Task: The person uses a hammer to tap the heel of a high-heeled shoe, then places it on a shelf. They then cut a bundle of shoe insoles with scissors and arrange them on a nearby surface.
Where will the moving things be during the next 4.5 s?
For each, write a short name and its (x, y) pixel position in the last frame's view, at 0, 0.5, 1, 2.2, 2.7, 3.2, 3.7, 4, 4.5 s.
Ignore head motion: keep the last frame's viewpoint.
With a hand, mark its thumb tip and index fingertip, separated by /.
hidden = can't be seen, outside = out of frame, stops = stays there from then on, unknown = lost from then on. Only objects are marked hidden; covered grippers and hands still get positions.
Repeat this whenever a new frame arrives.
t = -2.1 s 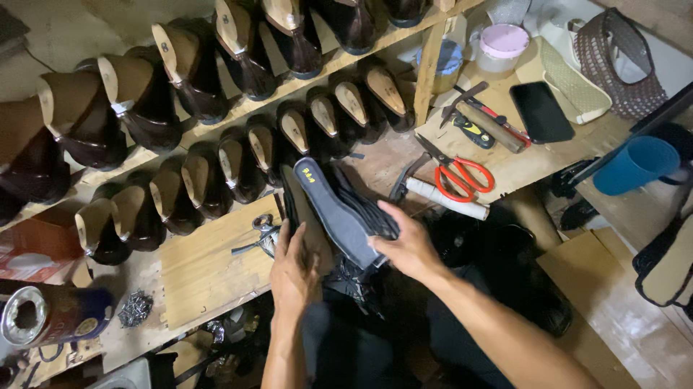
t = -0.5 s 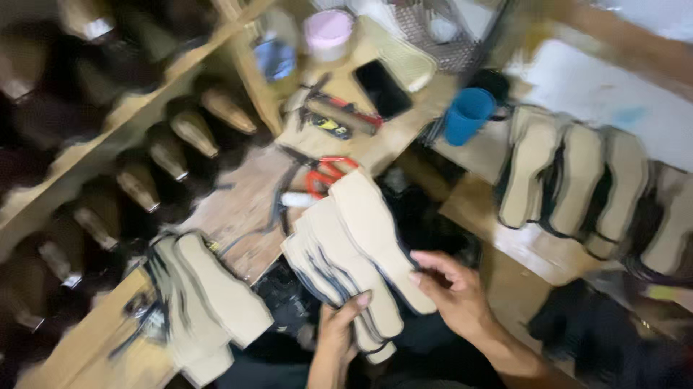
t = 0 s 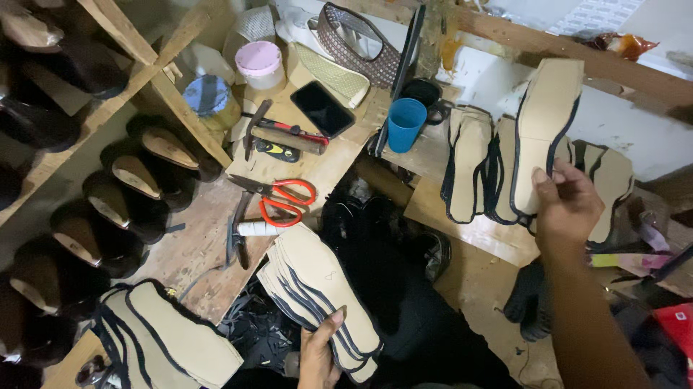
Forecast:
bundle of beige insoles: (318, 297) (337, 278) (338, 266) (353, 270) (349, 273) (373, 291) (369, 284) (370, 274) (358, 277)
beige insole with black edge: (545, 132) (547, 167) (547, 167) (547, 167) (547, 167) (547, 167) hidden hidden hidden
beige insole with black edge: hidden hidden hidden hidden (363, 259) (406, 256) (551, 173) (545, 174) (545, 174)
left hand: (339, 315)/(336, 297) (351, 302)/(354, 283) (357, 292)/(352, 272) (370, 295)/(367, 273) (375, 303)/(372, 284) (392, 313)/(393, 288) (374, 303)/(379, 283) (382, 293)/(382, 275) (368, 288)/(369, 270)
right hand: (536, 177)/(544, 171) (404, 275)/(403, 253) (396, 278)/(394, 254) (402, 286)/(398, 268) (389, 305)/(392, 274) (443, 278)/(439, 259) (545, 202)/(565, 190) (415, 288)/(413, 260) (414, 278)/(412, 257)

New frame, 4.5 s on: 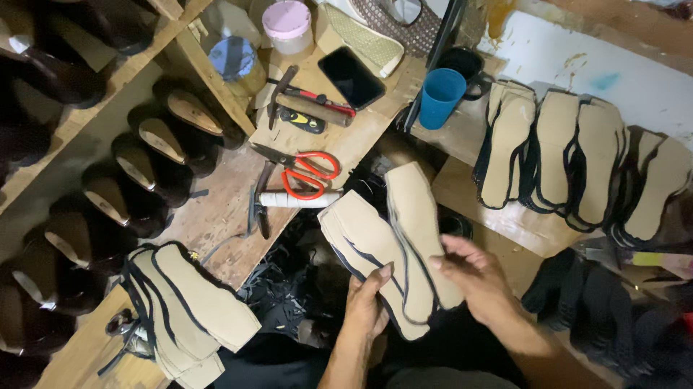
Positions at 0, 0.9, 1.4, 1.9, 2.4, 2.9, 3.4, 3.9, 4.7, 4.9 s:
bundle of beige insoles: (377, 257) (376, 266) (381, 279) (384, 277) (376, 261) (369, 257) (363, 264) (362, 265) (360, 265) (380, 222)
beige insole with black edge: (420, 229) (400, 239) (475, 210) (677, 190) (665, 200) stops
beige insole with black edge: hidden hidden hidden hidden (406, 221) (384, 240) (531, 128) (565, 130) (554, 146) (554, 146)
left hand: (387, 270)/(389, 252) (371, 260)/(382, 244) (373, 268)/(388, 253) (360, 266)/(382, 250) (330, 254)/(373, 231) (325, 252)/(367, 225) (324, 260)/(361, 229) (321, 260)/(359, 231) (304, 242)/(321, 213) (303, 251)/(322, 218)
right hand: (435, 263)/(435, 241) (418, 300)/(420, 238) (478, 271)/(496, 233) (611, 216)/(648, 191) (423, 282)/(429, 247) (415, 297)/(416, 259) (504, 185)/(530, 167) (541, 175)/(566, 160) (401, 313)/(394, 285) (418, 282)/(422, 256)

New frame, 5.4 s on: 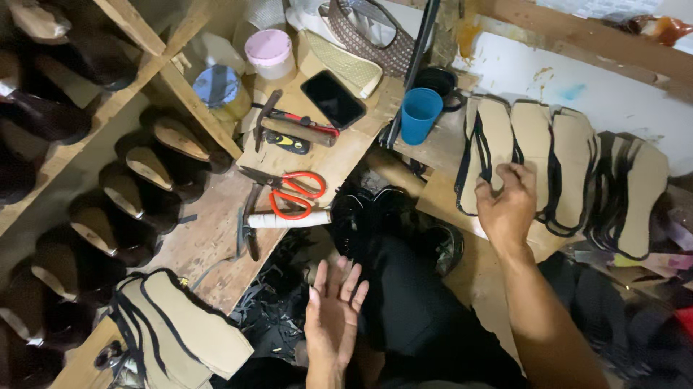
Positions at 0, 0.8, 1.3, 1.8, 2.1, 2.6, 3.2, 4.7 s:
bundle of beige insoles: (179, 330) (179, 330) (170, 291) (91, 281) (130, 288) (335, 302) (311, 268) (343, 265)
left hand: (309, 291)/(326, 261) (197, 344)/(179, 335) (207, 277)/(135, 285) (181, 272)/(143, 270) (217, 273)/(205, 270) (321, 329)/(326, 291) (335, 277)/(322, 255) (346, 285)/(340, 262)
right hand: (479, 182)/(496, 169) (448, 202)/(457, 184) (393, 285)/(389, 265) (391, 283)/(386, 268) (388, 285)/(382, 267) (392, 264)/(382, 239) (378, 293)/(375, 270) (396, 275)/(392, 247)

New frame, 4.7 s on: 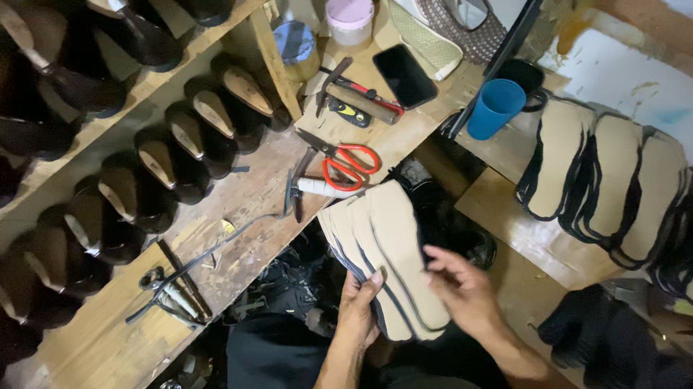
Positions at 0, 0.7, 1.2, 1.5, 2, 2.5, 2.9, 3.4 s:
bundle of beige insoles: (384, 257) (364, 260) (366, 270) (374, 255) (372, 259) (370, 266) (376, 266) (382, 257)
beige insole with black edge: hidden (409, 231) (578, 153) (564, 165) stops
small bunch of beige insoles: hidden hidden hidden (447, 202) (397, 223) (486, 192) (593, 175) (617, 176)
left hand: (377, 275)/(374, 251) (342, 264)/(384, 244) (342, 272)/(379, 247) (342, 260)/(382, 232) (343, 261)/(389, 239) (340, 272)/(375, 241) (349, 271)/(381, 242) (344, 252)/(390, 228)
right hand: (429, 278)/(430, 249) (421, 288)/(429, 255) (559, 193)/(577, 175) (454, 270)/(462, 247) (427, 287)/(433, 260) (487, 263)/(507, 246) (551, 240)/(572, 231) (450, 282)/(464, 259)

